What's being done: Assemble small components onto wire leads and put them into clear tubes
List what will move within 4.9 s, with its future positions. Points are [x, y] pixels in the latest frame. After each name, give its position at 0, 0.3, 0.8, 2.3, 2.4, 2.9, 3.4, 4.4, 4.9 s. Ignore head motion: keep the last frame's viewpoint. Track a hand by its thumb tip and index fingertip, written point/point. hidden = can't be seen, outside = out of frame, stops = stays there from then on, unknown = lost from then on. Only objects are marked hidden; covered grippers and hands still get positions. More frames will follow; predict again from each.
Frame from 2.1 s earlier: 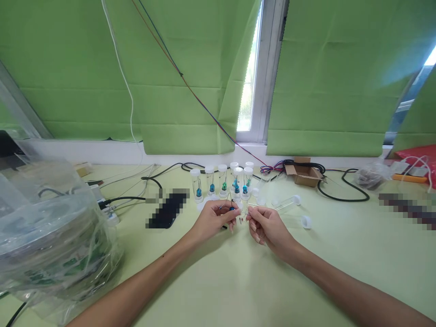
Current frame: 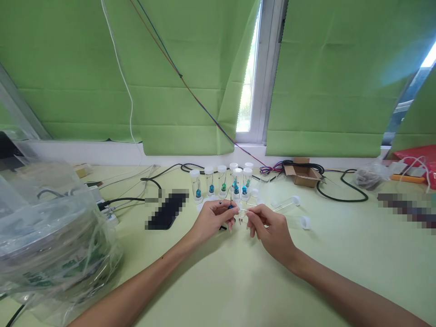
blue component with wire leads: [230, 207] [232, 208] [233, 212] [232, 216] stops
right hand: [250, 213]/[248, 219] [251, 212]/[252, 222] [252, 210]/[256, 221] [250, 216]/[252, 228] [250, 216]/[252, 229] [249, 217]/[253, 230] [250, 216]/[252, 228] [251, 211]/[251, 221] [250, 213]/[248, 220]

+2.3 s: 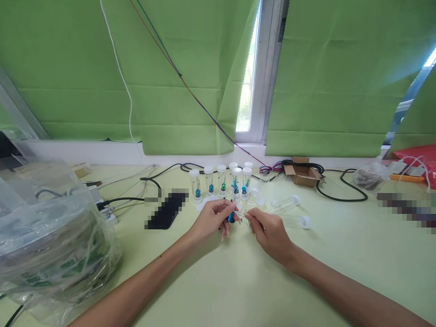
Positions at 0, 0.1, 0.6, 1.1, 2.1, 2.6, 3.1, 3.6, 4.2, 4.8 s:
blue component with wire leads: [231, 216] [231, 216] [229, 218] [230, 218] [232, 218] [230, 216] [227, 213] [228, 215] [230, 209] [226, 206]
small metal hex key: [243, 215] [243, 215] [242, 217] [243, 217] [247, 214] [245, 213] [238, 228] [238, 227] [241, 229] [241, 229]
left hand: [238, 204]/[238, 213] [238, 204]/[237, 213] [237, 203]/[238, 215] [238, 205]/[238, 217] [240, 208]/[241, 216] [238, 206]/[236, 214] [233, 201]/[232, 207] [236, 206]/[233, 209] [238, 209]/[233, 208] [235, 203]/[230, 205]
right hand: [249, 216]/[251, 228] [249, 216]/[252, 229] [248, 217]/[252, 230] [249, 216]/[252, 228] [250, 211]/[250, 221] [250, 212]/[248, 220] [245, 229]/[250, 237] [242, 230]/[250, 239] [246, 214]/[252, 225] [245, 217]/[241, 211]

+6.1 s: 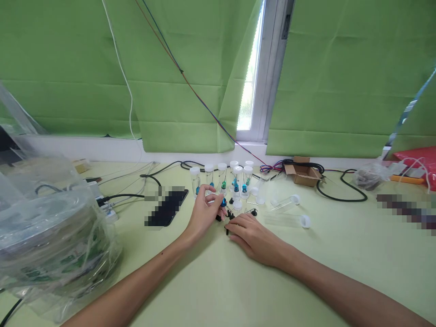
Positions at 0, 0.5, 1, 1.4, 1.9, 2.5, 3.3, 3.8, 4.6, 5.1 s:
blue component with wire leads: [223, 203] [226, 204] [228, 206] [228, 207] [232, 210] [237, 208] [234, 205] stops
black thumb screw: [227, 232] [229, 236] [231, 234] [236, 219] [241, 216] [242, 212] [243, 210] [241, 211] [243, 212] [240, 210]
left hand: [225, 193]/[216, 192] [230, 195]/[230, 197] [231, 197]/[231, 202] [231, 198]/[231, 201] [235, 201]/[238, 207] [238, 205]/[238, 203] [239, 213]/[237, 203] [238, 212]/[237, 204] [242, 218]/[241, 203] [238, 213]/[238, 201]
right hand: [232, 237]/[225, 233] [235, 236]/[228, 237] [235, 237]/[232, 238] [240, 224]/[235, 222] [241, 221]/[236, 216] [244, 216]/[240, 214] [246, 213]/[244, 211] [244, 213]/[243, 212] [245, 207]/[244, 212] [242, 211]/[241, 211]

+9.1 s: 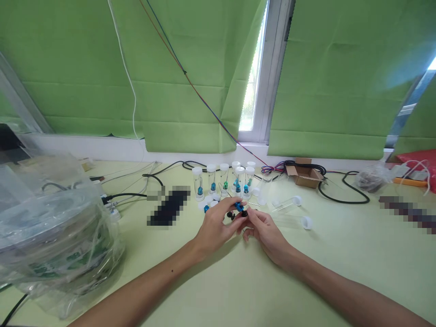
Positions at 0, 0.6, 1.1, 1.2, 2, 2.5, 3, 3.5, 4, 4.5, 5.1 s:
left hand: [243, 216]/[245, 203] [243, 216]/[245, 202] [243, 215]/[245, 202] [243, 216]/[245, 202] [243, 216]/[245, 202] [244, 217]/[245, 203] [243, 216]/[245, 202] [244, 215]/[247, 202] [240, 204]/[243, 206] [239, 202]/[238, 211] [241, 204]/[240, 213]
right hand: [249, 207]/[238, 219] [248, 208]/[240, 221] [246, 212]/[241, 216] [248, 209]/[239, 218] [250, 206]/[239, 221] [248, 210]/[239, 219] [245, 213]/[241, 214] [249, 207]/[241, 221] [249, 208]/[244, 215] [247, 211]/[243, 219] [251, 207]/[247, 225]

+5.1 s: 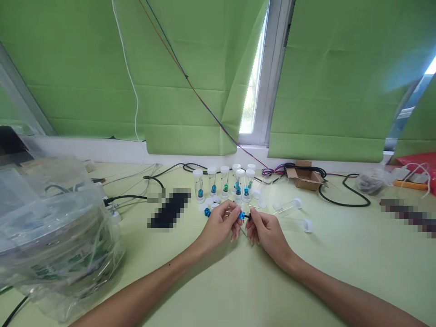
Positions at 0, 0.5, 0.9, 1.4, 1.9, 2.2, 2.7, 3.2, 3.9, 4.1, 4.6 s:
right hand: [252, 209]/[248, 228] [247, 214]/[247, 224] [251, 210]/[251, 233] [246, 217]/[245, 217] [249, 212]/[249, 234] [250, 210]/[251, 233] [245, 217]/[245, 216] [248, 214]/[247, 233] [245, 218]/[244, 218] [247, 215]/[246, 228] [246, 216]/[245, 214]

